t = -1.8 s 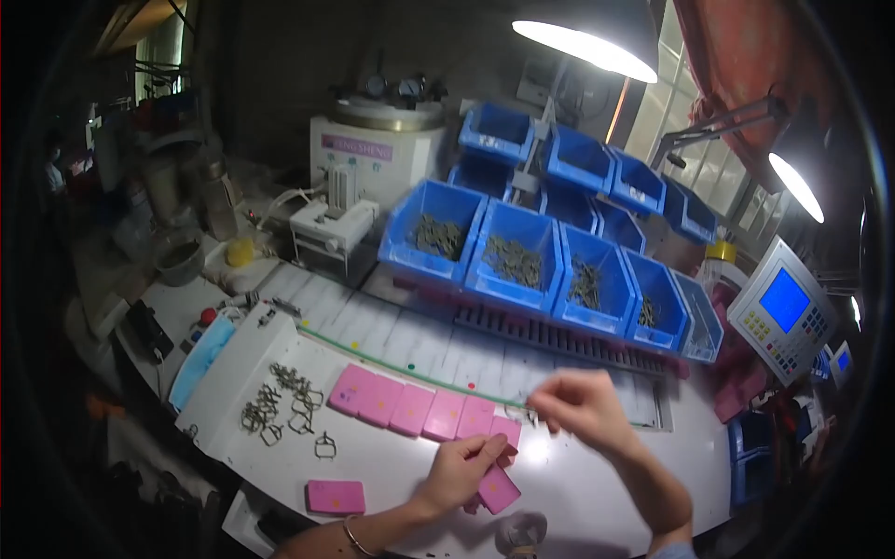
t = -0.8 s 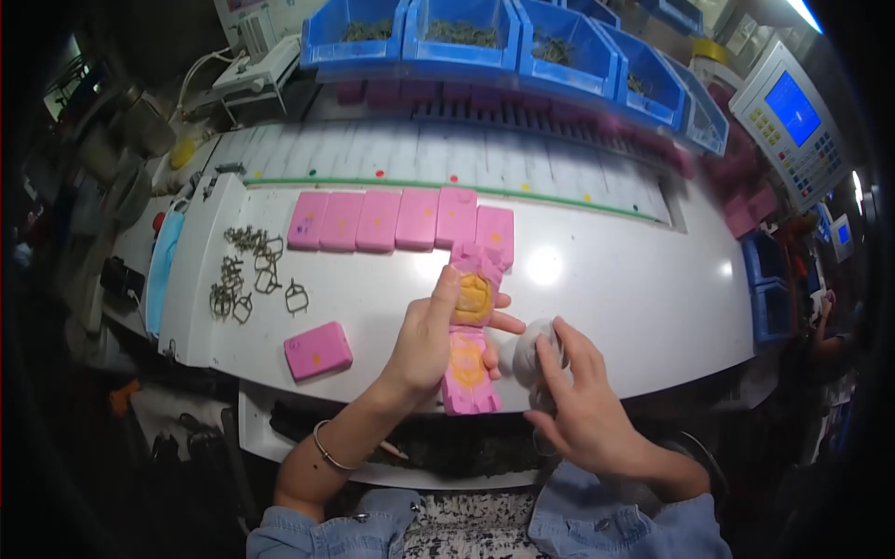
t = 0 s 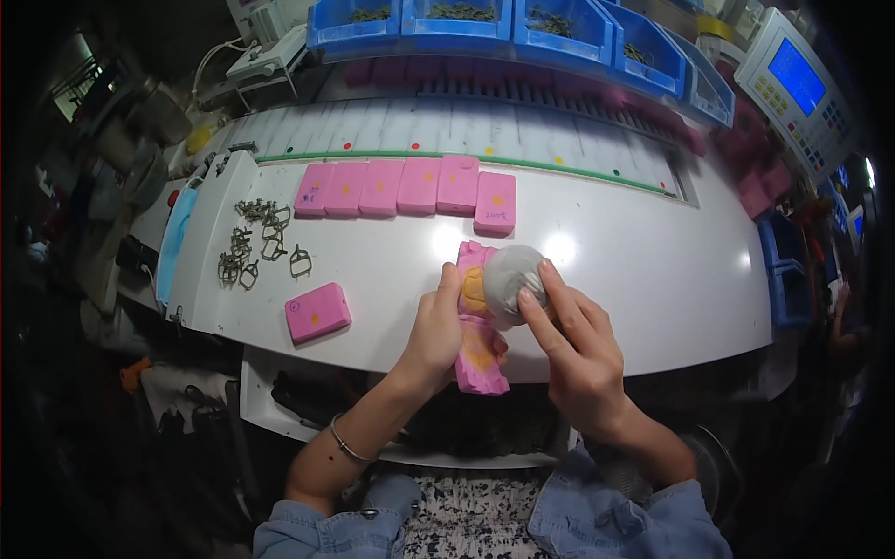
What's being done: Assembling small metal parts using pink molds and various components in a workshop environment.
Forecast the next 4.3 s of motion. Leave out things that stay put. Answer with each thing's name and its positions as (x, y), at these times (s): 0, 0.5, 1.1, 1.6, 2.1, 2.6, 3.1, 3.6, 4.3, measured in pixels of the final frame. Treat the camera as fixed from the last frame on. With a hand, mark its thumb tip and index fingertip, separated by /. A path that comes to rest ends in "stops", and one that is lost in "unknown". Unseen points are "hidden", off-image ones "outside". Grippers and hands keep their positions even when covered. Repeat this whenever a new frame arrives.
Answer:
pink rubber mold: (480, 319) (489, 336) (480, 287) (453, 285) (475, 266) (378, 178) (272, 108) (252, 106) hidden
tied cloth powder pouch: (515, 285) (493, 288) (499, 324) (502, 305) (529, 306) stops
left hand: (450, 264)/(503, 304) (450, 268)/(508, 299) (436, 258)/(496, 278) (425, 254)/(469, 277) (475, 305)/(471, 265) (376, 181)/(418, 208) (281, 114)/(263, 115) (306, 207)/(299, 193) (292, 276)/(287, 267)
right hand: (541, 346)/(521, 298) (532, 343)/(501, 293) (568, 366)/(536, 294) (557, 365)/(502, 306) (503, 313)/(512, 276) (488, 224)/(489, 193) (500, 256)/(509, 180) (512, 216)/(511, 176) (412, 352)/(380, 305)

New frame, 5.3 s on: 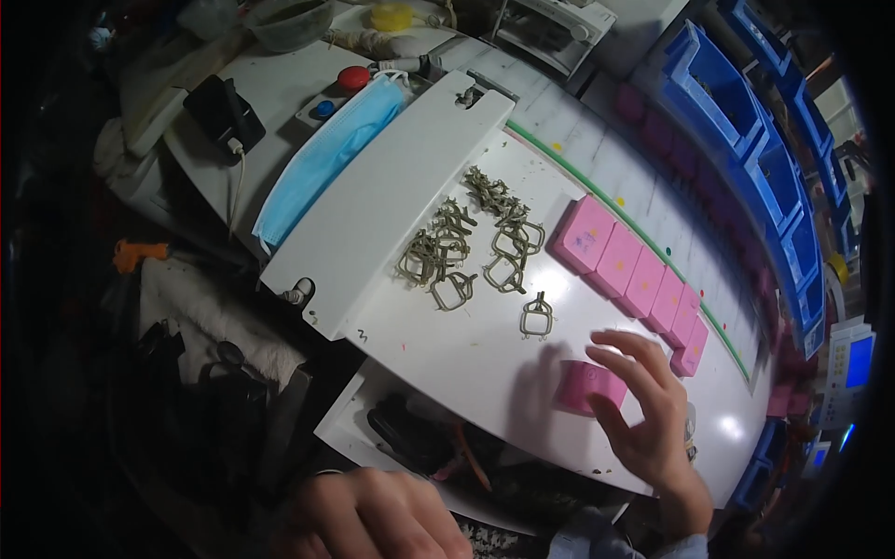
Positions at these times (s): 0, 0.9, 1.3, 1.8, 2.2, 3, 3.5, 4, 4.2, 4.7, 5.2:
curved olive piece with stem: hidden hidden hidden hidden hidden (466, 312) (471, 315) (429, 342) (413, 370) (371, 359) (547, 394)
olive square frame piece: (536, 319) (536, 319) (475, 334) (475, 364) stops
left hand: outside (462, 352)/(474, 324) (462, 363)/(471, 340) (439, 342)/(437, 286) (437, 332)/(425, 283) (447, 337)/(435, 303) (454, 333)/(446, 313) (420, 350)/(416, 335) (386, 373)/(401, 352) (399, 361)/(407, 349) (533, 414)/(549, 415)
right hand: (593, 402)/(595, 352) (556, 242)/(534, 192) (509, 355)/(486, 300) (490, 330)/(471, 277) (496, 332)/(493, 300) (479, 318)/(493, 303) (494, 320)/(494, 306) (512, 322)/(503, 305) (490, 329)/(479, 312) (477, 343)/(468, 327) (580, 433)/(574, 409)

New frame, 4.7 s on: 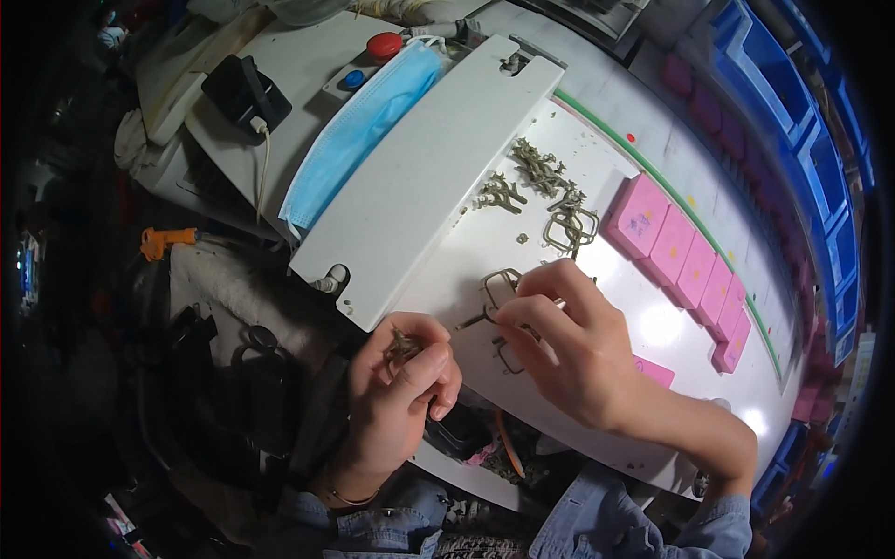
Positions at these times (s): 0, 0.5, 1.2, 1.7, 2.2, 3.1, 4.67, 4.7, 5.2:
curved olive piece with stem: (406, 348) (587, 390) (652, 494) (674, 507) (666, 508) (670, 518) (682, 529) stops
left hand: (434, 350)/(444, 336) (571, 410)/(586, 411) (667, 513)/(673, 491) (690, 522)/(680, 479) (653, 526)/(683, 485) (663, 529)/(673, 504) (674, 543)/(697, 520) stops
right hand: (516, 330)/(509, 314) (615, 433)/(614, 411) (652, 506)/(687, 507) (672, 513)/(702, 510) (666, 513)/(689, 498) (674, 518)/(696, 520) (674, 525)/(703, 523) (672, 526)/(702, 522) (675, 519)/(697, 507)

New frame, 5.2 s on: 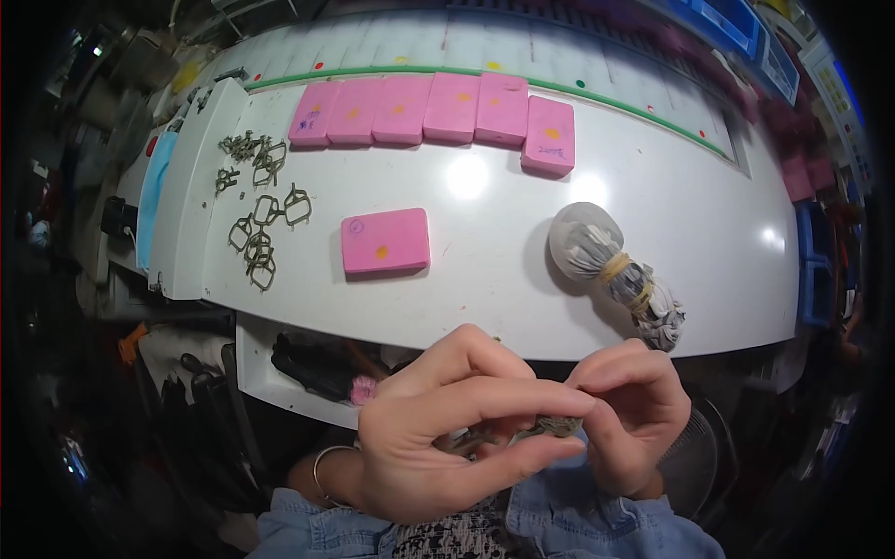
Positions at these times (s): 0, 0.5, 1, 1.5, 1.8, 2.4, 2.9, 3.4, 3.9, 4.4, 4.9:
curved olive piece with stem: (558, 423) (576, 421) (571, 410) (544, 416) (534, 416) (528, 417) (505, 415) (506, 411) (509, 417) (474, 397) (260, 295)
left hand: (565, 453)/(567, 403) (574, 455)/(589, 405) (534, 426)/(538, 379) (511, 427)/(518, 387) (498, 422)/(503, 382) (496, 421)/(502, 382) (534, 442)/(530, 408) (529, 431)/(522, 405) (515, 427)/(519, 403) (511, 403)/(509, 384) (221, 205)/(220, 195)
right hand: (569, 407)/(593, 377) (579, 398)/(599, 370) (591, 414)/(624, 421) (566, 429)/(598, 437) (555, 429)/(589, 443) (544, 432)/(582, 444) (528, 423)/(557, 407) (532, 412)/(561, 396) (535, 413)/(554, 394) (542, 393)/(548, 386) (548, 351)/(532, 334)

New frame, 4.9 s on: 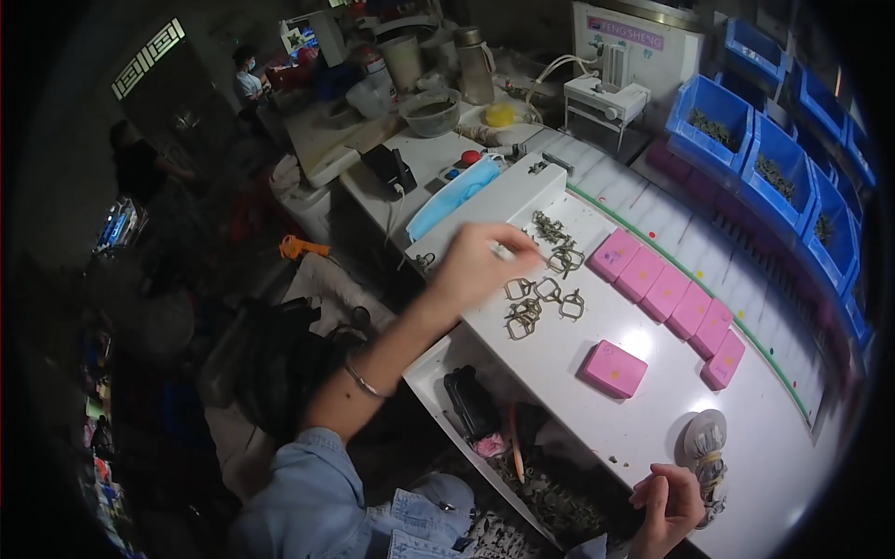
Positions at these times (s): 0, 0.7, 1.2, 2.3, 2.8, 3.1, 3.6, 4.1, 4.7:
curved olive piece with stem: (553, 347) (460, 222) stops
olive square frame piece: (519, 327) (519, 327) (519, 327) (519, 327) (519, 327) (525, 333) (511, 304) (507, 327) (515, 339)
olive square frame piece: (572, 306) (572, 306) (572, 306) (572, 306) (572, 306) (572, 306) (572, 306) (584, 314) (564, 328)
left hand: (536, 262)/(535, 253) (511, 266)/(520, 265) (536, 329)/(520, 303) (480, 273)/(488, 286) (480, 302)/(492, 307) (484, 309)/(496, 312) (486, 301)/(517, 318) (513, 320)/(537, 335) (525, 323)/(560, 333)
right hand: (661, 476)/(661, 462) (643, 460)/(634, 458) (573, 418)/(569, 411) (524, 352)/(545, 335) (527, 355)/(549, 326) (521, 360)/(550, 329) (513, 344)/(523, 310) (582, 326)/(598, 305) (565, 313)/(567, 312)

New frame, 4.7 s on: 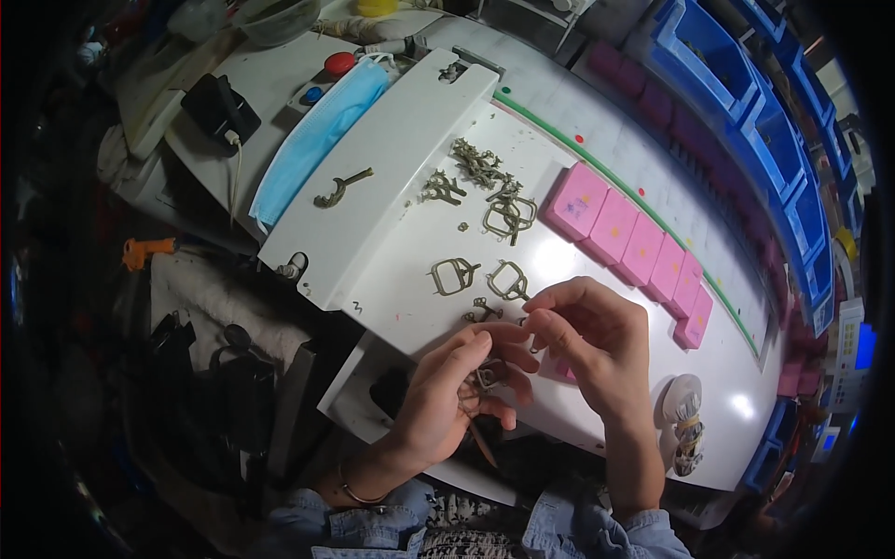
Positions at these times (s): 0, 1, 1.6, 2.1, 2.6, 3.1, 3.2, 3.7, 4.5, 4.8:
olive square frame piece: (478, 380) (471, 385) (423, 366) (410, 347) (433, 333) (441, 344) (440, 347) (462, 335) (425, 334) (387, 339)
olive square frame piece: (536, 335) (473, 378) (427, 363) (416, 347) (435, 333) (442, 343) (441, 345) (460, 332) (426, 327) (387, 333)
olive square frame piece: (508, 281) (508, 281) (426, 359) (413, 344) (434, 333) (442, 343) (440, 346) (461, 333) (426, 330) (387, 337)
olive square frame piece: (452, 275) (452, 275) (452, 275) (467, 265) (435, 330) (442, 343) (440, 345) (460, 332) (426, 328) (387, 333)
bunch of olive square frames: (508, 215) (508, 215) (508, 215) (508, 215) (510, 221) (514, 272) (514, 276) (529, 270) (428, 325) (387, 334)
left hand: (477, 334)/(523, 331) (460, 340)/(511, 341) (401, 315)/(471, 314) (389, 311)/(444, 300) (404, 288)/(468, 280) (420, 296)/(477, 293) (420, 298)/(475, 293) (438, 291)/(492, 281) (385, 284)/(442, 274) (356, 293)/(399, 282)
right hand: (535, 316)/(534, 310) (528, 318)/(537, 304) (507, 333)/(511, 316) (499, 283)/(505, 276) (516, 255)/(520, 239) (516, 275)/(529, 245) (517, 277)/(529, 251) (535, 272)/(550, 263) (526, 336)/(539, 313) (494, 347)/(510, 308)

